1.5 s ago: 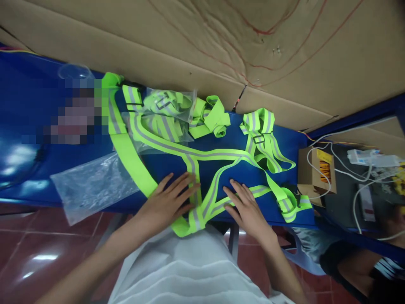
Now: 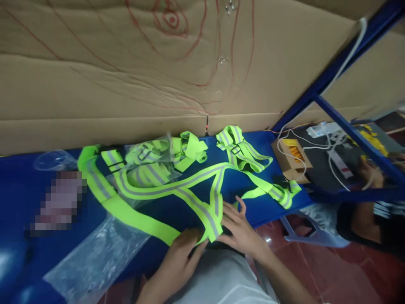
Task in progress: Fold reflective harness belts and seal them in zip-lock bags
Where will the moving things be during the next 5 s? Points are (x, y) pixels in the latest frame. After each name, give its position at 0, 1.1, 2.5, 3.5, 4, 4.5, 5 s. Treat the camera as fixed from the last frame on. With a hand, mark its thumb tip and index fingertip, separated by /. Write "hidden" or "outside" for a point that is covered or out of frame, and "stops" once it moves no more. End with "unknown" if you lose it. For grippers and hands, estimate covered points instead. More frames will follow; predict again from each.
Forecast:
neon green reflective harness belt: (187, 193) (194, 194) (190, 191) (187, 195) (182, 198) (188, 197) (189, 201)
left hand: (204, 240)/(208, 239) (213, 221)/(212, 217) (177, 211)/(163, 205) (138, 205)/(122, 208) (183, 222)/(170, 208) (191, 226)/(181, 206) (190, 233)/(190, 215)
right hand: (212, 238)/(211, 220) (231, 216)/(225, 217) (268, 203)/(270, 189) (292, 184)/(291, 187) (289, 184)/(290, 178) (290, 202)/(300, 184) (318, 196)/(322, 190)

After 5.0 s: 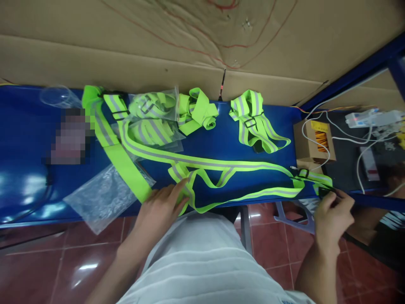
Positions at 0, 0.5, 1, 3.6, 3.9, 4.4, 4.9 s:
neon green reflective harness belt: (189, 167) (198, 165) (198, 173) outside (138, 184) (147, 153) (168, 154)
left hand: (186, 196)/(188, 180) (202, 188)/(203, 178) (127, 148)/(132, 143) unknown
right hand: (330, 193)/(336, 188) (388, 182)/(385, 170) (322, 163)/(318, 149) (337, 119)/(350, 99) (256, 79)/(262, 53) (234, 78)/(236, 61) (217, 97)/(219, 56)

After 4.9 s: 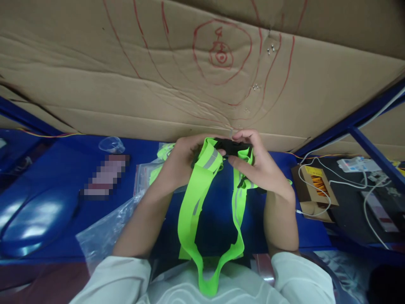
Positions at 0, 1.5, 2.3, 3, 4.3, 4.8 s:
neon green reflective harness belt: (197, 198) (208, 178) (212, 179) (223, 178) (229, 185) (226, 180)
left hand: (230, 160)/(234, 142) (210, 143)/(214, 126) (222, 138)/(221, 134) (236, 152)/(235, 148) (250, 172)/(248, 165) (245, 172)/(247, 169)
right hand: (230, 160)/(233, 140) (224, 142)/(223, 135) (233, 146)/(225, 134) (238, 131)/(238, 125) (243, 128)/(253, 139) (249, 130)/(243, 135)

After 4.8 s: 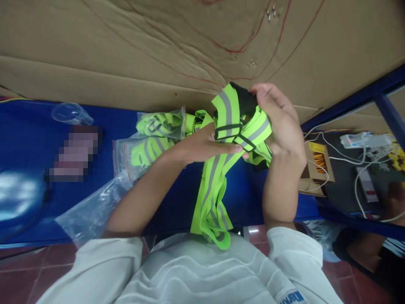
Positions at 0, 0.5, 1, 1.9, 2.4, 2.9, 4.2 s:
neon green reflective harness belt: (221, 160) (210, 171) (199, 170) (210, 173) (224, 169) (230, 172) (228, 170)
left hand: (247, 151)/(248, 147) (240, 157)/(240, 158) (226, 159)/(228, 156) (235, 154)/(237, 154) (242, 169)/(250, 165) (243, 157)/(244, 154) (250, 152)/(255, 140)
right hand: (257, 91)/(246, 100) (229, 137)/(217, 122) (213, 158)/(211, 109) (219, 140)/(218, 124) (255, 111)/(253, 95) (247, 127)/(247, 106) (231, 142)/(226, 108)

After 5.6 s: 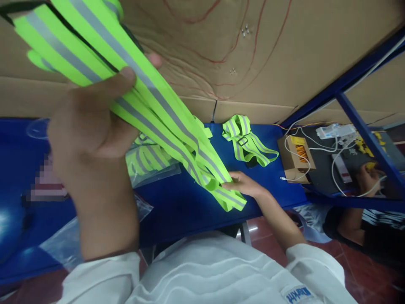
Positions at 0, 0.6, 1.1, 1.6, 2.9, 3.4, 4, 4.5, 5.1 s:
neon green reflective harness belt: (142, 97) (137, 93) (229, 147) (225, 157) (220, 152) (210, 143) (207, 157) (207, 159) (223, 155)
left hand: (138, 75)/(139, 52) (133, 76)/(126, 48) (239, 163)/(249, 157) (234, 161)/(245, 158) (241, 143)/(239, 137) (232, 141)/(228, 141) (226, 148)/(222, 148) (229, 156)/(220, 164) (236, 161)/(239, 158)
right hand: (222, 186)/(217, 182) (220, 217)/(213, 191) (258, 166)/(250, 96) (249, 137)/(224, 111) (234, 103)/(230, 109) (229, 115)/(223, 92) (210, 136)/(207, 113) (212, 151)/(202, 121) (230, 126)/(230, 134)

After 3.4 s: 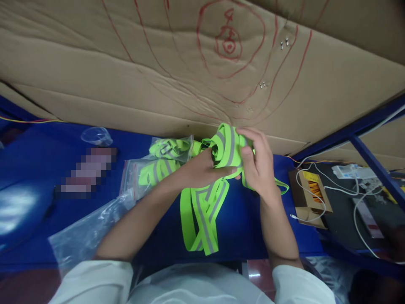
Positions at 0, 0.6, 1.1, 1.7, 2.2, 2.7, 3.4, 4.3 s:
neon green reflective harness belt: (220, 169) (215, 181) (216, 182) (230, 181) (228, 180) (222, 184) (231, 171) (229, 163)
left hand: (240, 170)/(237, 169) (234, 175)/(231, 174) (236, 183)/(226, 189) (243, 189)/(245, 186) (235, 189)/(239, 181) (238, 180)/(237, 173) (244, 179)/(242, 173) (241, 173)/(239, 154)
right hand: (240, 148)/(238, 128) (221, 162)/(221, 141) (221, 176)/(216, 147) (240, 156)/(239, 162) (232, 145)/(228, 148) (225, 169)/(230, 169) (232, 151)/(233, 146) (230, 152)/(232, 133)

